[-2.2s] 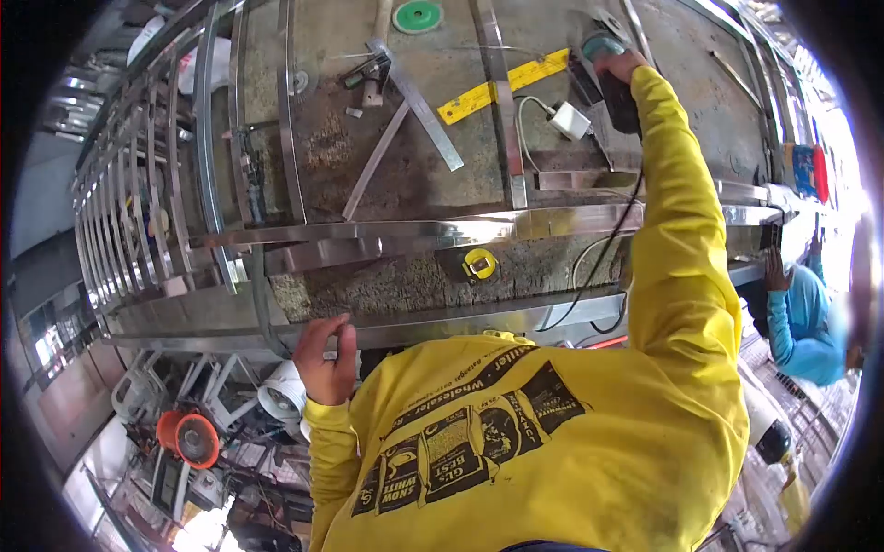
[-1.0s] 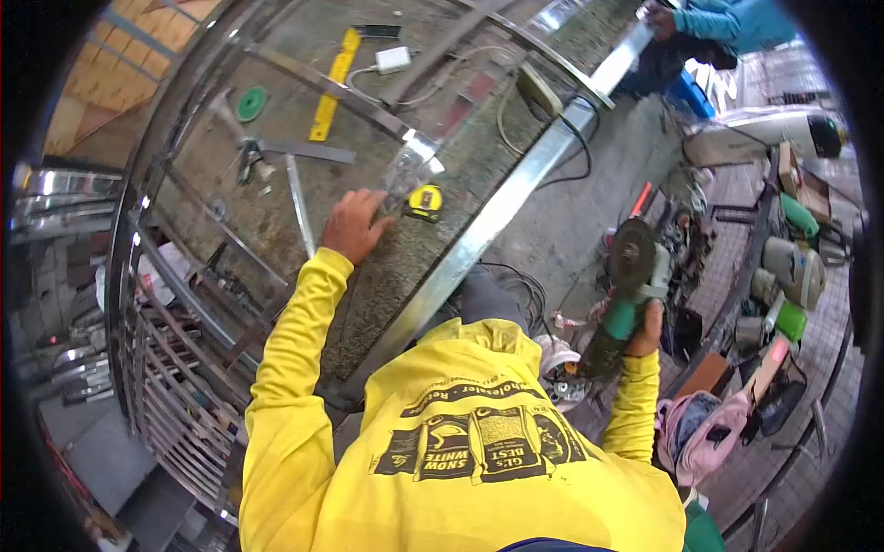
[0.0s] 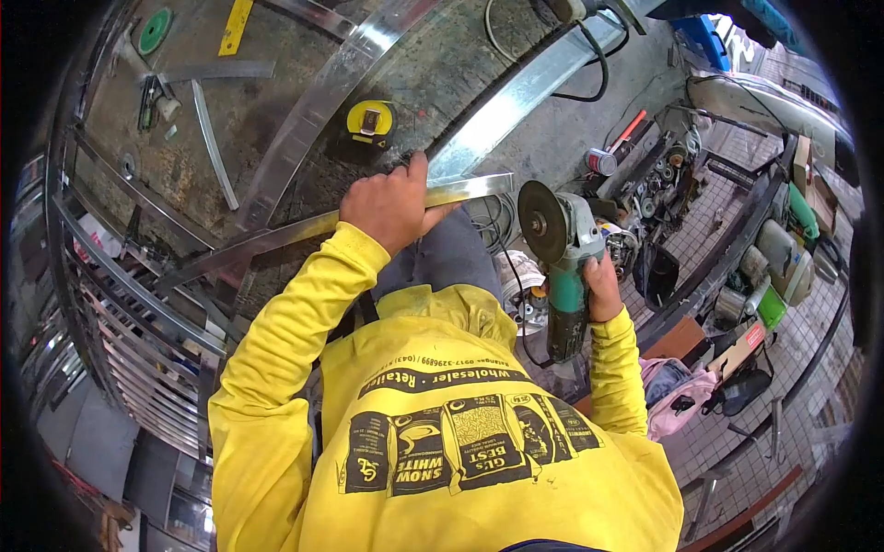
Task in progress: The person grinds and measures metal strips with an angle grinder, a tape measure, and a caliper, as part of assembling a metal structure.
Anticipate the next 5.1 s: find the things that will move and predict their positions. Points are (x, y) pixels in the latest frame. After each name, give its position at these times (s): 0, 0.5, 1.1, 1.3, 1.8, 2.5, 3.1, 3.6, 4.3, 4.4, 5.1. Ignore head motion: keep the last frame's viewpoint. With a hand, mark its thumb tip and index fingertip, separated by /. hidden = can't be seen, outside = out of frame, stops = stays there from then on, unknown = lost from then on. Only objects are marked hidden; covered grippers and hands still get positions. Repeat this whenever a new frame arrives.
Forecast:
left hand: (453, 207)/(414, 157) (448, 206)/(415, 164) (449, 205)/(414, 166) (449, 205)/(413, 171) stops
right hand: (594, 259)/(568, 225) (586, 261)/(563, 228) (580, 261)/(570, 224) (582, 260)/(569, 225) (580, 259)/(573, 221) (581, 257)/(573, 221) (576, 250)/(573, 221) (579, 253)/(571, 217) (578, 248)/(576, 211) stops

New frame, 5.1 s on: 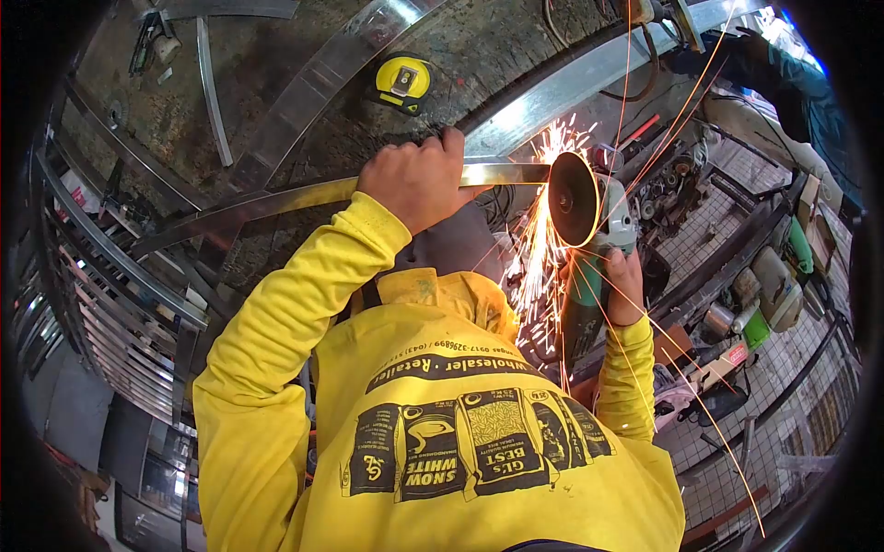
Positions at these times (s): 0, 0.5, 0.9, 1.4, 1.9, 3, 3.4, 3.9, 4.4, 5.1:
green angle grinder: (587, 254) (589, 254) (604, 243) (585, 260) (583, 256) (588, 247) (589, 246) (589, 242) (591, 242) (608, 243)
left hand: (487, 188)/(444, 148) (483, 188)/(444, 143) (480, 186)/(453, 126) (478, 184)/(447, 132) (472, 185)/(449, 131) (467, 186)/(448, 133) (469, 186)/(447, 134) (471, 185)/(447, 134) (469, 185)/(448, 134) (472, 175)/(455, 126)
right hand: (609, 251)/(598, 217) (615, 250)/(594, 217) (643, 244)/(610, 218) (616, 264)/(605, 216) (612, 260)/(604, 211) (617, 249)/(607, 206) (614, 247)/(603, 210) (616, 245)/(605, 206) (617, 241)/(606, 202) (646, 251)/(614, 212)

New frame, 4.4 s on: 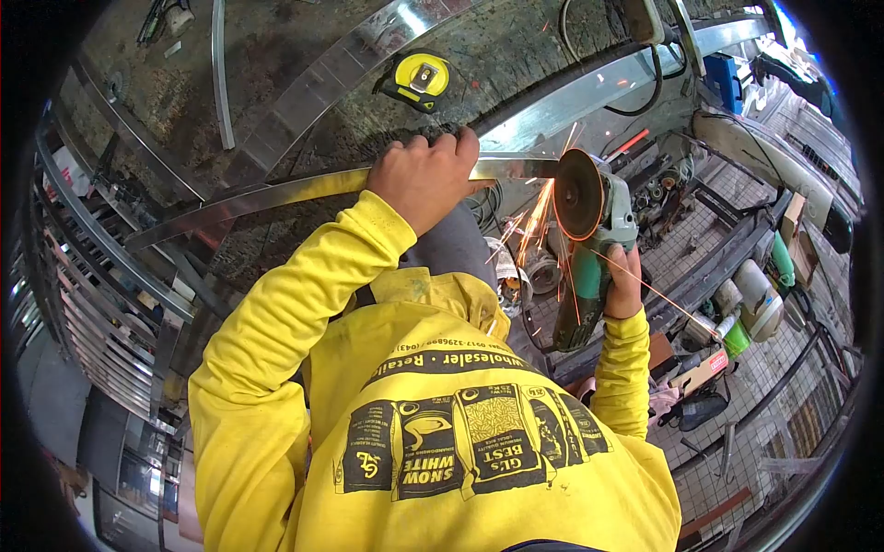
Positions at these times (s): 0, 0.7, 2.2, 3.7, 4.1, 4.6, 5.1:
stainless steel square tube: (345, 181) (349, 175) (350, 177) (347, 177) (346, 177) (357, 171) (368, 176)
right hand: (617, 246)/(604, 210) (643, 257)/(612, 220) (621, 248)/(609, 206) (617, 243)/(608, 205) (620, 239)/(610, 198) (638, 257)/(617, 220) (620, 265)/(605, 216)

